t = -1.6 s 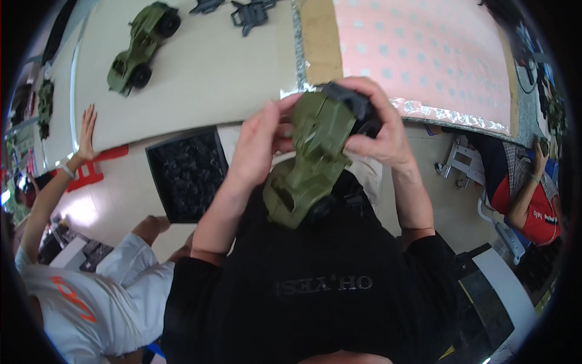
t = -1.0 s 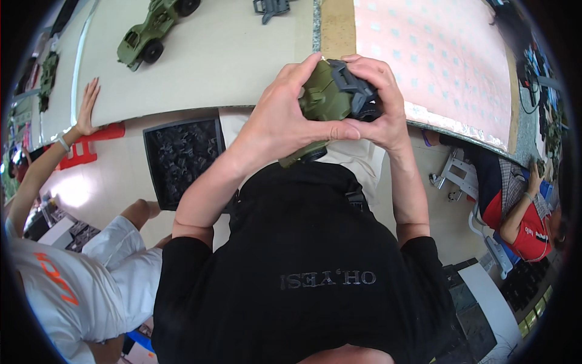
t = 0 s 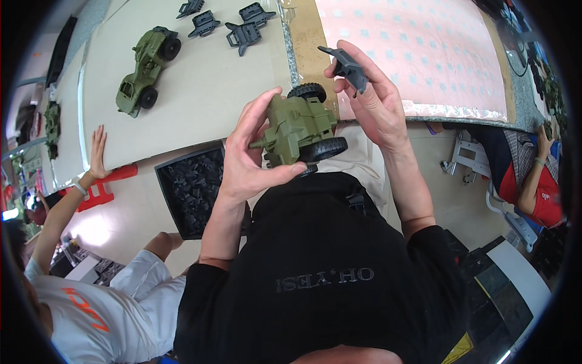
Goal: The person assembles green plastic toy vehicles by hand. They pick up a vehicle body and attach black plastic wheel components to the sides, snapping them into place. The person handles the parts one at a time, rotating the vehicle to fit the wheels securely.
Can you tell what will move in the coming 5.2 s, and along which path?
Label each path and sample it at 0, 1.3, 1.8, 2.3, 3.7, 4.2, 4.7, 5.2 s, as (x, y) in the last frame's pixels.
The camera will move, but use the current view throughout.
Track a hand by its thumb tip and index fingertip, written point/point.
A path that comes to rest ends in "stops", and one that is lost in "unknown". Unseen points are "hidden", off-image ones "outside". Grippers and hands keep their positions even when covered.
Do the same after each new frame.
green toy vehicle: (298, 130) (271, 50) (333, 32) (344, 36) (231, 69) (237, 90) stops
black plastic bumper piece: (346, 68) (355, 31) (428, 3) (423, 0) (293, 16) (281, 59) stops
left hand: (306, 166)/(278, 90) (211, 64)/(242, 57) (253, 45)/(299, 52) (264, 53)/(307, 74) (268, 87)/(222, 26) (271, 92)/(240, 46) (263, 116)/(230, 49) (219, 120)/(184, 66)
right hand: (361, 86)/(340, 47) (336, 38)/(364, 12) (436, 9)/outside (442, 4)/outside (300, 46)/outside (290, 77)/(273, 40) (283, 81)/(268, 45) (293, 81)/(275, 44)

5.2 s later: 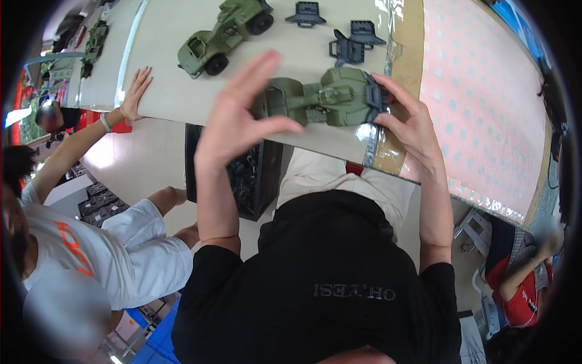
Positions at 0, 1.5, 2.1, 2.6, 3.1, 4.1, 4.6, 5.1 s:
green toy vehicle: (316, 98) (367, 161) (361, 167) (352, 170) (353, 166) (358, 192) (349, 188) (350, 187)
black plastic bumper piece: (373, 97) (414, 122) (408, 126) (403, 125) (403, 122) (385, 190) (376, 176) (379, 174)
left hand: (296, 131)/(279, 56) (389, 183)/(370, 119) (397, 167)/(386, 136) (385, 147)/(376, 131) (391, 152)/(378, 127) (356, 215)/(374, 158) (355, 204)/(366, 149) (360, 199)/(371, 147)
right hand: (376, 120)/(375, 77) (441, 133)/(404, 112) (422, 130)/(400, 113) (418, 130)/(397, 116) (418, 131)/(399, 112) (381, 219)/(383, 177) (385, 182)/(376, 158) (386, 181)/(383, 154)

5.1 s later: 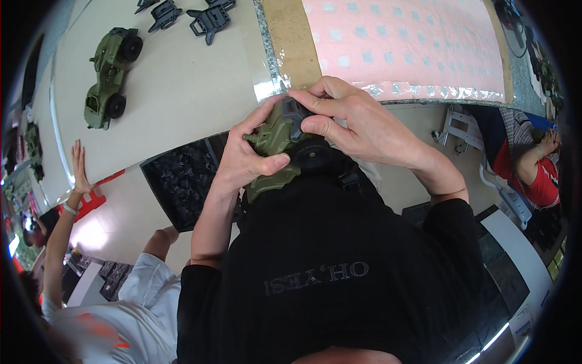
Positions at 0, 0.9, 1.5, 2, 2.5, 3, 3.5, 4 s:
green toy vehicle: (277, 147) (281, 148) (291, 172) (289, 171) (264, 141) (257, 145) (247, 144) (117, 105)
black plastic bumper piece: (296, 118) (306, 135) (327, 171) (325, 174) (261, 110) (234, 82) (231, 82) (125, 60)
left hand: (290, 156)/(284, 96) (291, 179)/(279, 96) (308, 197)/(315, 135) (307, 194)/(317, 146) (245, 174)/(238, 77) (191, 114)/(259, 74) (251, 100)/(267, 82) (139, 84)/(101, 75)
right hand: (306, 122)/(293, 96) (285, 82)/(301, 107) (311, 148)/(301, 144) (313, 143)/(305, 144) (309, 193)/(284, 72) (257, 132)/(252, 49) (245, 126)/(245, 73) (263, 77)/(265, 11)

